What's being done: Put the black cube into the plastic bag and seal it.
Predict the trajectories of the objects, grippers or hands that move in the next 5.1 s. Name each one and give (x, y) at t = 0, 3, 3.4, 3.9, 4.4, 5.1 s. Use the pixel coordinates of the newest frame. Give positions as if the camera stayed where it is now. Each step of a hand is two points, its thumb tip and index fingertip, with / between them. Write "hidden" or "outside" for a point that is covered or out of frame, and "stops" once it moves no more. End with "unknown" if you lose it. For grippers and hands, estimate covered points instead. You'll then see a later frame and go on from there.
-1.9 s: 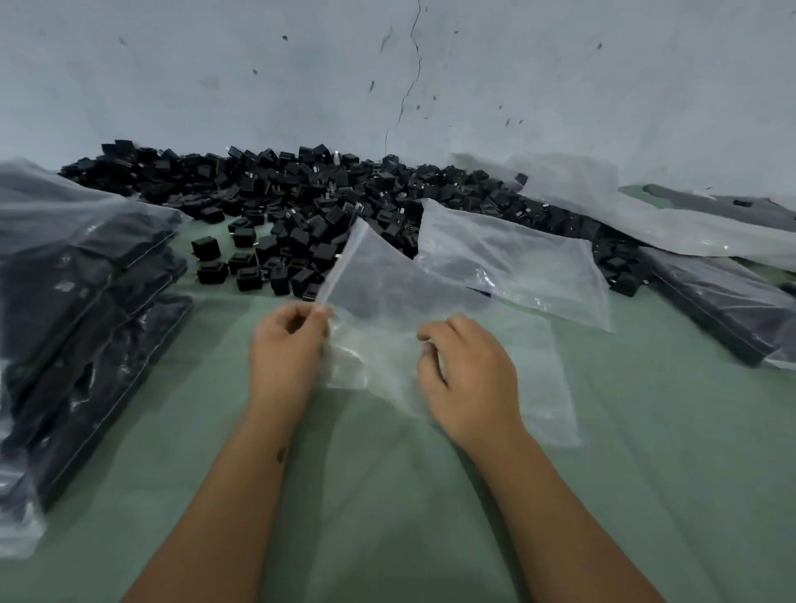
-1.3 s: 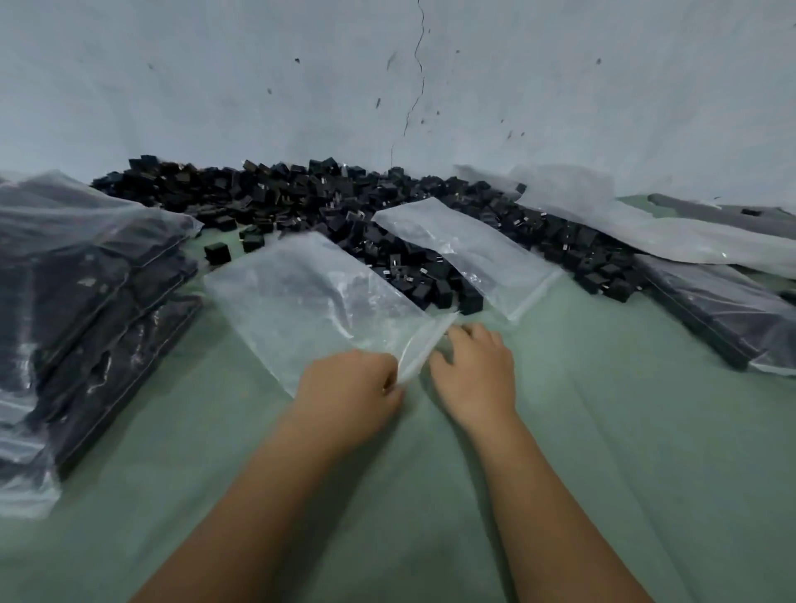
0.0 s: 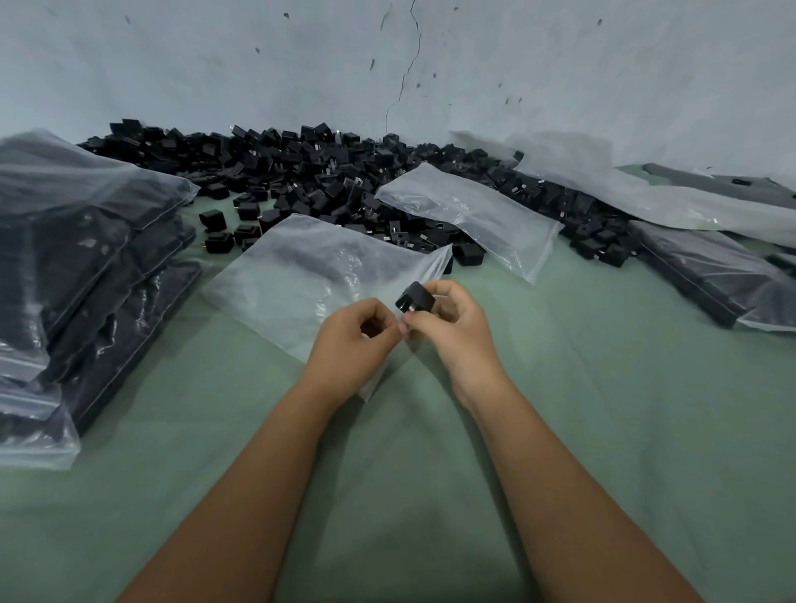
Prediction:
clear plastic zip bag: (326, 288) (368, 375) (368, 389) (287, 335) (338, 335) (352, 311)
black cube: (415, 297) (273, 242) stops
bunch of black cubes: (392, 236) (392, 236) (392, 236) (390, 255) (558, 281) (570, 291)
left hand: (403, 324)/(394, 337) (369, 329)/(374, 299) (352, 326)/(354, 294) (293, 328)/(309, 289) (330, 290)/(335, 255) (359, 316)/(349, 287)
right hand: (404, 318)/(412, 295) (363, 407)/(341, 408) (261, 249)/(260, 227) (263, 244)/(250, 225) (428, 242)/(433, 231) (467, 289)/(453, 273)

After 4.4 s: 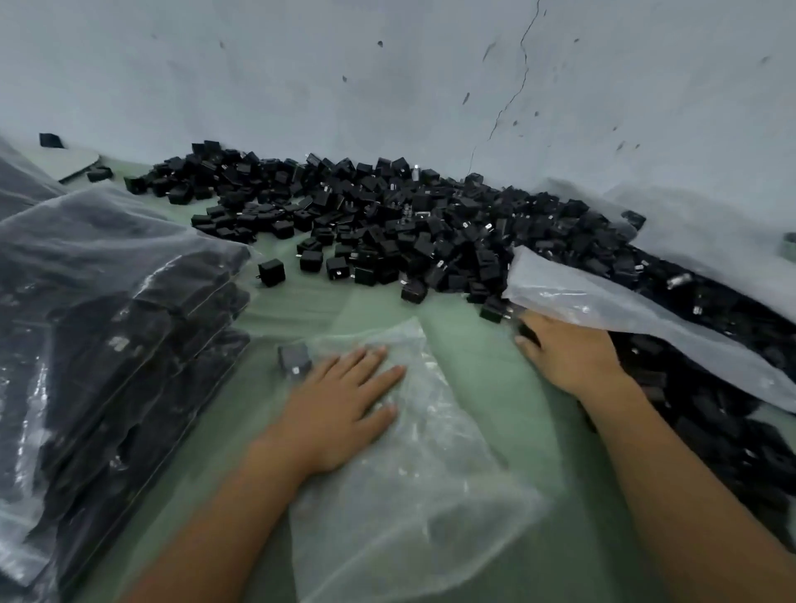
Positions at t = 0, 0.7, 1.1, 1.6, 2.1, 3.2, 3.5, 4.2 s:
clear plastic zip bag: (398, 460) (419, 432) (424, 429) (425, 417) (421, 442) (420, 431) (421, 420) (433, 416)
clear plastic zip bag: (641, 317) (641, 317) (666, 334) (754, 280) (681, 352) stops
black cube: hidden hidden hidden hidden hidden (599, 461) (426, 539) (455, 491)
bunch of black cubes: (690, 410) (724, 457) stops
left hand: (395, 397)/(405, 348) (429, 449)/(418, 393) (444, 455)/(445, 407) (445, 447)/(449, 404) (430, 489)/(447, 482) (438, 533)/(447, 518) (422, 520)/(420, 518) (446, 484)/(448, 468)
right hand: (518, 334)/(524, 316) (581, 442)/(562, 413) (610, 342)/(648, 302) (708, 371)/(740, 306) (589, 452)/(590, 404) (577, 439)/(578, 411) (422, 523)/(421, 482) (470, 473)/(454, 449)

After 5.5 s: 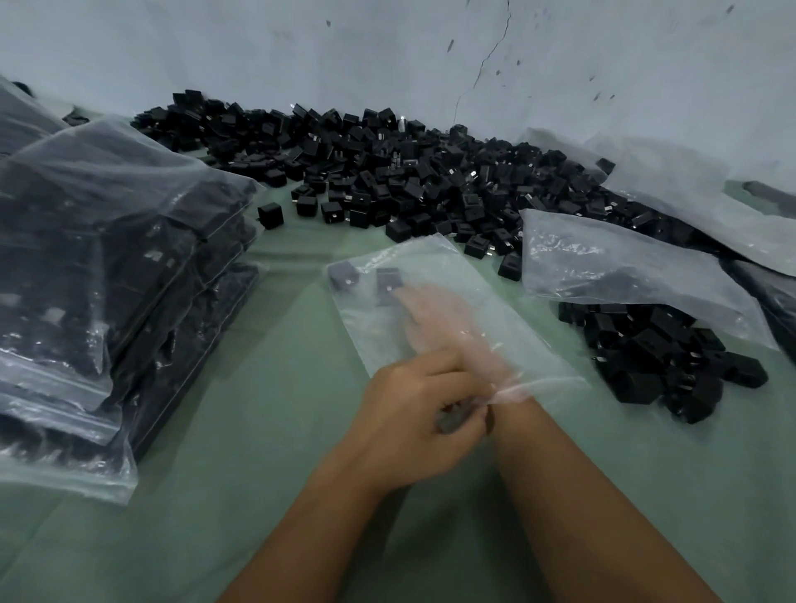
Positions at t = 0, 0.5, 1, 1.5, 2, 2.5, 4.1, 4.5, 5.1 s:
clear plastic zip bag: (435, 326) (420, 321) (419, 308) (411, 315) (416, 319) (418, 313) (423, 310) (423, 306) (416, 302)
black cube: hidden hidden hidden hidden (562, 335) (440, 356) hidden (378, 264) (362, 260)
left hand: (477, 397)/(490, 386) (474, 391)/(480, 386) (453, 361)/(465, 351) (412, 350)/(431, 353) (432, 351)/(442, 358) (423, 341)/(441, 350) (449, 353)/(455, 343) (470, 362)/(477, 346) (447, 344)/(454, 340)

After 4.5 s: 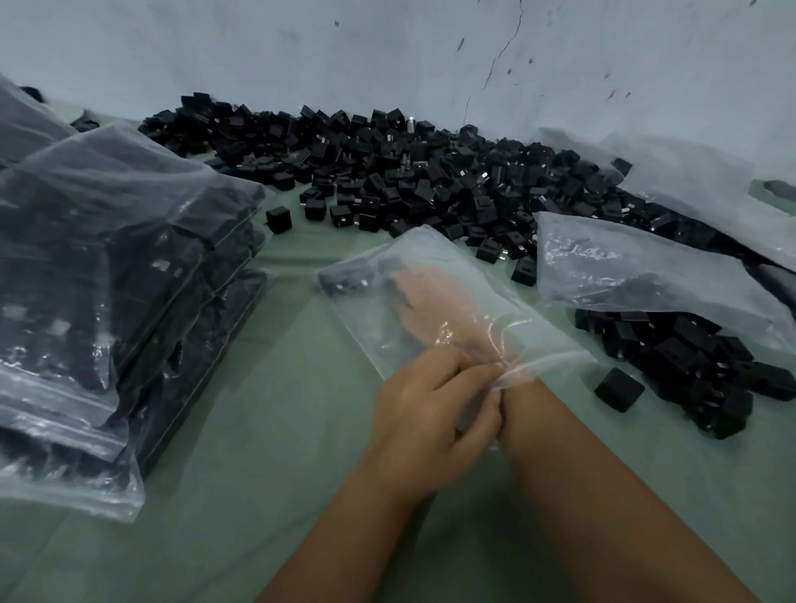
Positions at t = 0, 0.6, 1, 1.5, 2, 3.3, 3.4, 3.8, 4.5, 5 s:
black cube: (389, 271) (371, 267) stops
black cube: (618, 389) (618, 389) (609, 370) (595, 344) (470, 369) (460, 373) (460, 373) (446, 336) hidden hidden
left hand: (488, 377)/(495, 359) (463, 357)/(469, 352) (455, 360)/(455, 375) (450, 358)/(465, 367) (438, 346)/(458, 348) (441, 348)/(455, 345) (446, 348)/(457, 347) (464, 361)/(465, 359) (477, 362)/(479, 361) (472, 359)/(477, 357)
right hand: (437, 350)/(445, 345) (447, 357)/(440, 356) (598, 376)/(596, 344) (572, 341)/(594, 323) (466, 387)/(478, 346) (471, 405)/(459, 395) (468, 406)/(453, 395) (457, 383)/(451, 387) unknown

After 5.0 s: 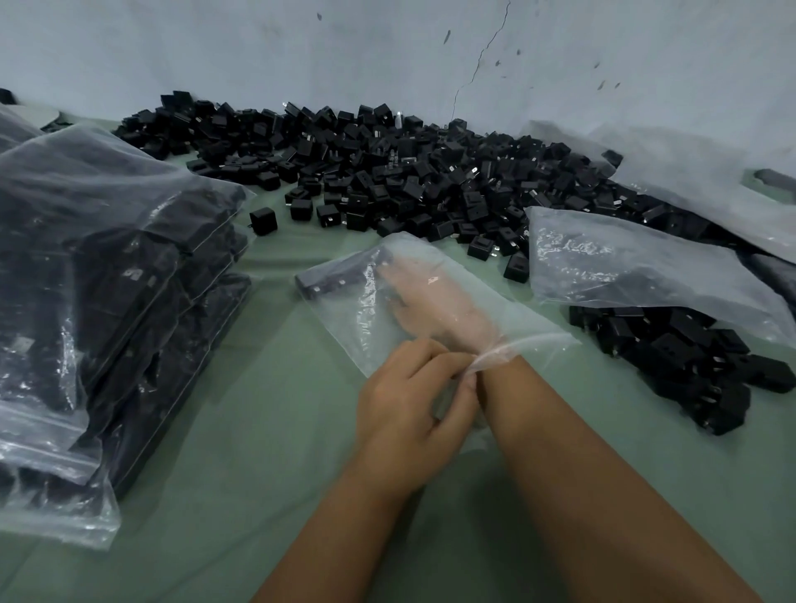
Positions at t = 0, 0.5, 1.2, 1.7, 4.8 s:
clear plastic zip bag: (420, 315) (422, 323) (432, 334) (429, 324) (425, 316)
black cube: hidden hidden (635, 350) (453, 391) hidden
left hand: (466, 364)/(471, 361) (440, 354)/(457, 373) (440, 357)/(459, 374) (437, 353)/(458, 366) (467, 368)/(472, 360)

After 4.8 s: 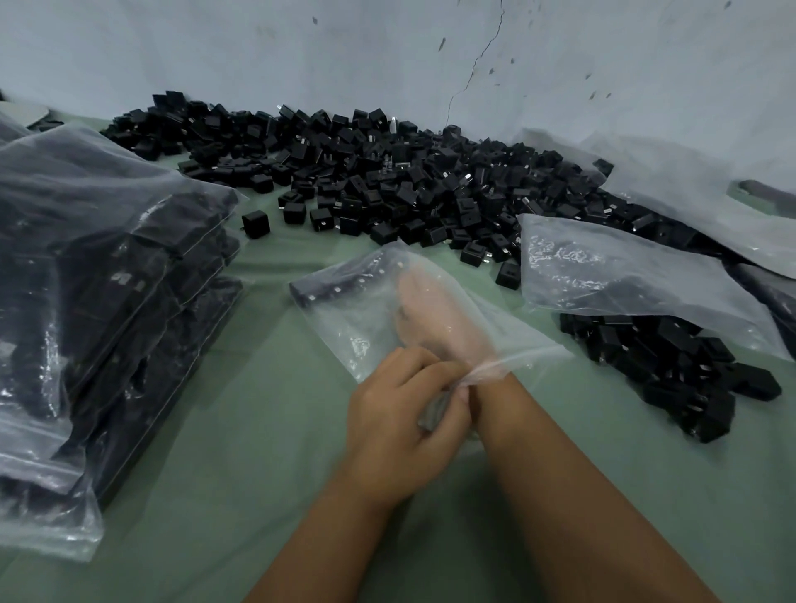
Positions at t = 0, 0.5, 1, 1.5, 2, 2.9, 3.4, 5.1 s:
clear plastic zip bag: (417, 323) (420, 337) (428, 342) (427, 341) (425, 344) (425, 332) (427, 332) (417, 332)
black cube: hidden hidden hidden hidden (581, 345) (450, 403) (451, 389) hidden
left hand: (458, 375)/(463, 367) (433, 359)/(449, 370) (429, 372)/(449, 384) (429, 370)/(451, 382) (429, 369)/(450, 377) (428, 364)/(444, 356) (438, 366)/(443, 362) (469, 387)/(470, 379)

